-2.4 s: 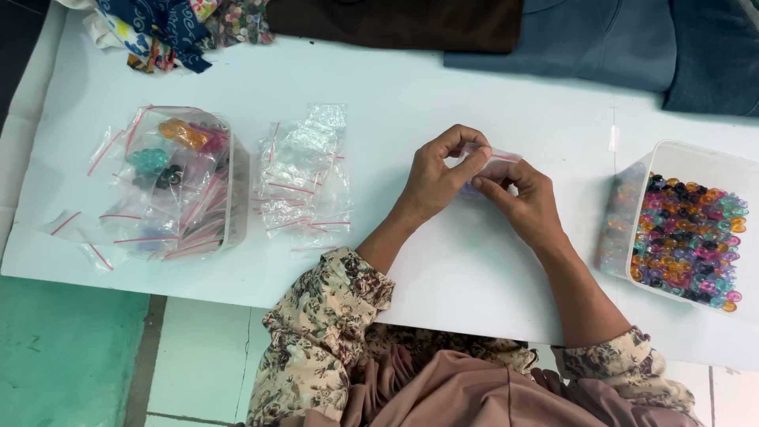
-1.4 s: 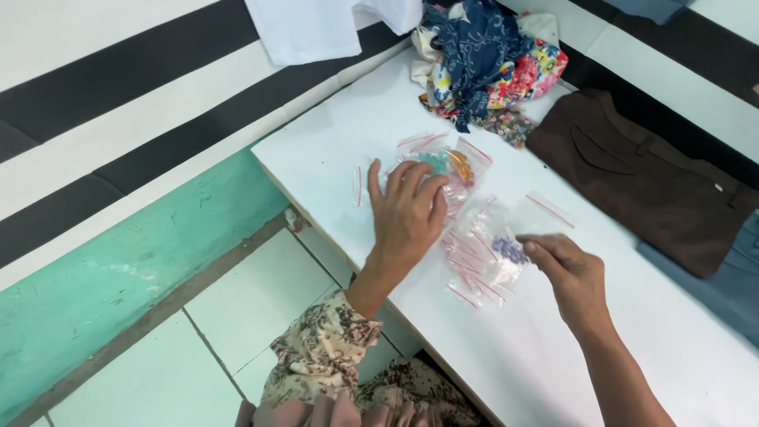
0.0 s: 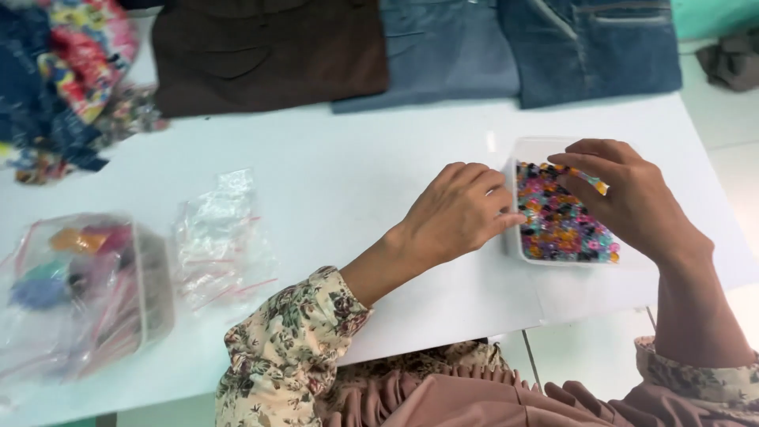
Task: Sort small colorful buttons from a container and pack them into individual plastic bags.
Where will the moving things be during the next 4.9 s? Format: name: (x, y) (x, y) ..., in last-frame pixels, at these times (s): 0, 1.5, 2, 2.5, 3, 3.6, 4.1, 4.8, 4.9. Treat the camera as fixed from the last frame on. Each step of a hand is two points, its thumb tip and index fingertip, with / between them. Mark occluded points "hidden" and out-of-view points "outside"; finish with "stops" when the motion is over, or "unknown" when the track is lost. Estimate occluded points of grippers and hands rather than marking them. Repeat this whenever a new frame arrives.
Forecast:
pink button: hidden hidden (530, 165) (385, 208) (380, 211) stops
pink button: hidden hidden hidden hidden hidden hidden (426, 210) (387, 227) (382, 229)
pink button: hidden hidden hidden hidden hidden hidden (511, 188) (435, 216) (426, 220)
left hand: (520, 219)/(501, 208) (490, 180)/(488, 185) (385, 201)/(406, 212) (351, 220)/(354, 221) (500, 188)/(503, 187) (523, 185)/(528, 185) (424, 213)/(415, 211) (380, 243)/(377, 225) (414, 234)/(412, 219)
right hand: (567, 184)/(552, 160) (548, 191)/(544, 184) (536, 166)/(540, 166) (391, 215)/(392, 207) (553, 190)/(550, 180) (548, 212)/(549, 208) (512, 194)/(519, 185) (415, 243)/(411, 232) (454, 242)/(451, 230)

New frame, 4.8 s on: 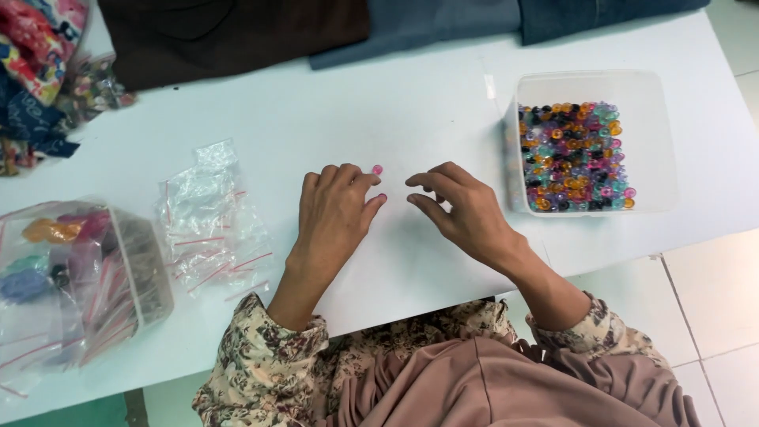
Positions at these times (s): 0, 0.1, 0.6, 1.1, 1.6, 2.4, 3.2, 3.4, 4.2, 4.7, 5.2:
pink button: (387, 184) (383, 186) (360, 200) stops
pink button: (436, 168) (426, 173) (382, 195) stops
pink button: hidden hidden hidden hidden hidden hidden (561, 133) (547, 126) (369, 152) stops
left hand: (379, 198)/(374, 180) (413, 186)/(410, 170) (534, 129)/(540, 136) (527, 136)/(526, 138) (529, 135)/(532, 131) (528, 121)/(531, 123) (515, 107)/(530, 108) (450, 110)/(457, 99) (351, 161)/(346, 148) (548, 129)/(553, 135) (547, 125)/(550, 141)
right hand: (414, 196)/(410, 183) (455, 190)/(452, 178) (568, 167)/(564, 159) (564, 164)/(562, 158) (575, 145)/(574, 140) (574, 139)/(575, 136) (574, 129)/(573, 127) (557, 123)/(563, 120) (382, 150)/(381, 144) (610, 122)/(604, 116) (596, 157)/(589, 159)

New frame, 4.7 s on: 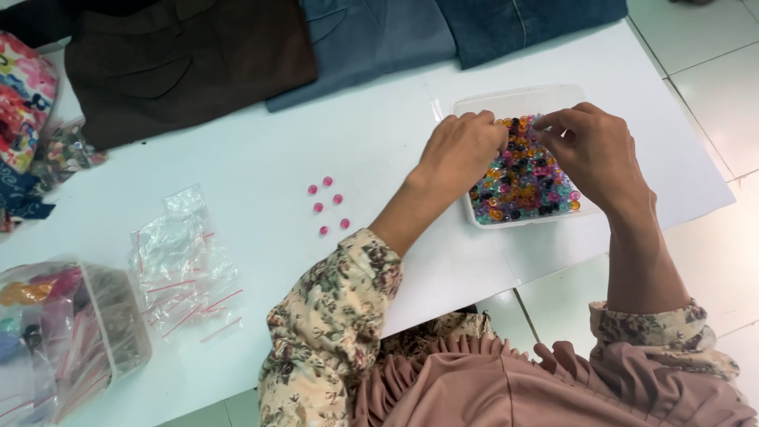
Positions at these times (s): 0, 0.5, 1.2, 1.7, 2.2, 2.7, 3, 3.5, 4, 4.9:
pink button: hidden hidden (507, 161) (357, 249) (354, 250) stops
pink button: hidden hidden hidden hidden hidden (551, 171) (547, 169) (404, 146) (318, 170) (302, 180)
left hand: (489, 145)/(496, 149) (497, 138)/(502, 153) (443, 145)/(450, 162) (319, 261)/(318, 262) (350, 233)/(350, 223) (498, 161)/(508, 171) (495, 159)/(507, 172) (369, 140)/(375, 144) (304, 174)/(301, 174) (198, 240)/(193, 229)
right hand: (540, 134)/(535, 129) (542, 165)/(537, 167) (513, 166)/(509, 157) (357, 254)/(352, 246) (410, 238)/(406, 225) (552, 170)/(552, 164) (551, 164)/(549, 165) (409, 150)/(410, 141) (329, 167)/(327, 162) (256, 217)/(249, 210)

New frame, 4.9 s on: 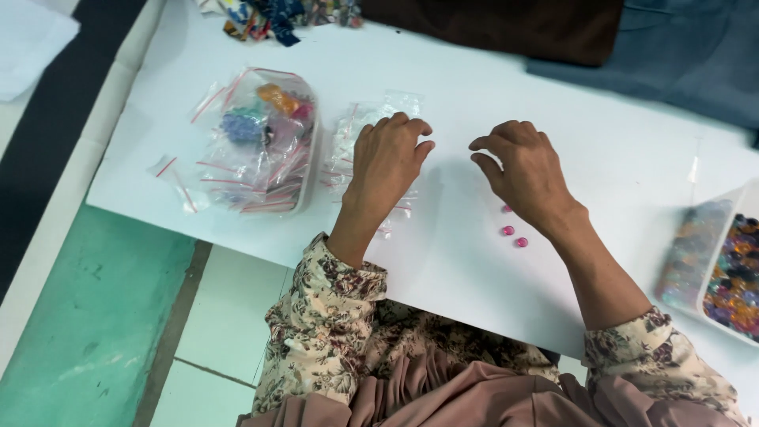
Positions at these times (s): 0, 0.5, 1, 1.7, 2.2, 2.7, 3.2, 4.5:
clear zip bag with red seal: hidden hidden (450, 157) (557, 144) (537, 154) (535, 158) (516, 128) (499, 121)
left hand: (425, 144)/(426, 132) (346, 172)/(355, 145) (443, 176)/(443, 137) (541, 150)/(539, 146) (553, 186)/(557, 124) (542, 179)/(552, 133) (519, 149)/(517, 101) (506, 138)/(503, 90)
right hand: (482, 158)/(479, 147) (375, 178)/(376, 164) (473, 151)/(463, 149) (563, 161)/(569, 143) (555, 169)/(552, 170) (540, 170)/(550, 158) (539, 151)/(543, 139) (559, 155)/(559, 145)

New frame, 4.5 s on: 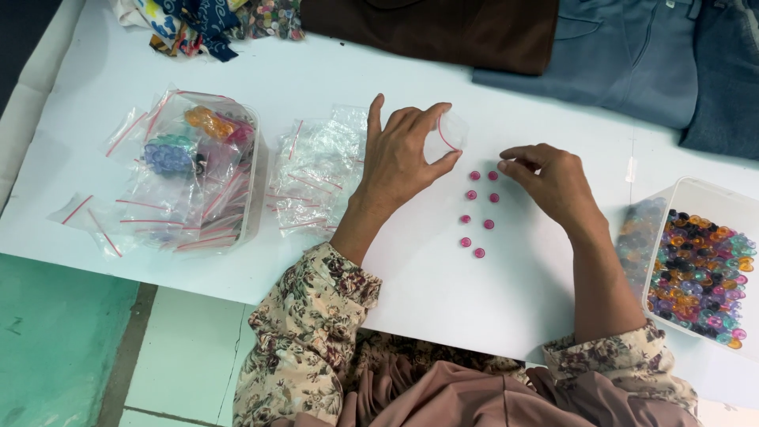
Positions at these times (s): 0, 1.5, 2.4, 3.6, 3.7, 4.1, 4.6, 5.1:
clear zip bag with red seal: (446, 136) (446, 136) (475, 166) (464, 156) (471, 164) (480, 177) (468, 156) (479, 168)
pink button: (493, 198) (493, 198) (491, 166) hidden hidden hidden hidden hidden
pink button: (489, 224) (489, 224) (489, 224) (491, 201) (512, 185) (511, 178) hidden hidden
pink button: (479, 253) (479, 253) (479, 253) (479, 253) (479, 253) (479, 253) (479, 253) (505, 228)
left hand: (455, 153)/(447, 105) (456, 156)/(446, 109) (484, 190)/(485, 140) (475, 178)/(472, 127) (482, 186)/(481, 138) (488, 199)/(494, 149) (479, 172)/(483, 128) (489, 192)/(497, 143)
right hand: (508, 166)/(507, 156) (496, 182)/(501, 178) (490, 173)/(488, 158) (489, 208)/(481, 200) (507, 192)/(500, 181) (503, 185)/(499, 169) (486, 218)/(486, 201) (498, 239)/(490, 222)

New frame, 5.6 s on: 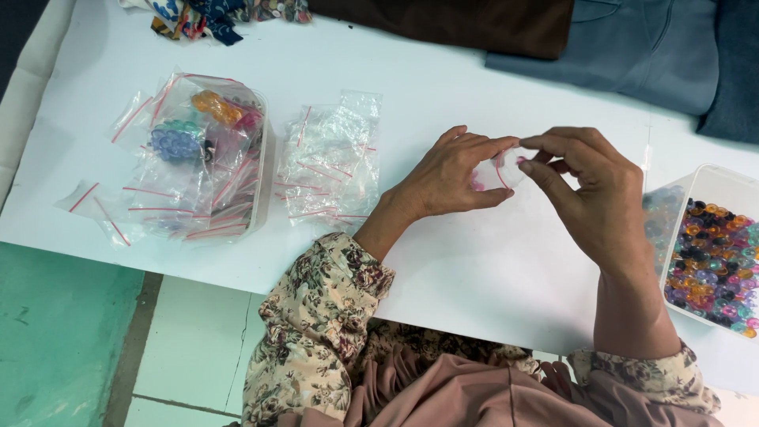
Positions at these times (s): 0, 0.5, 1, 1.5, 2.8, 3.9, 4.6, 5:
clear zip bag with red seal: (498, 170) (491, 166) (547, 143) (546, 144) (528, 133) (519, 134) (531, 137) (514, 145)
left hand: (507, 195)/(516, 144) (500, 163)/(535, 133) (521, 168)/(521, 159) (522, 183)/(518, 175) (513, 151)/(511, 157) (516, 155)/(509, 165) (516, 161)/(506, 162) (518, 163)/(505, 171)
right hand: (524, 164)/(525, 142) (497, 196)/(498, 171) (533, 160)/(533, 155) (531, 159)/(529, 160) (536, 155)/(527, 160) (535, 153)/(527, 162) (530, 157)/(531, 154) (520, 160)/(519, 163)

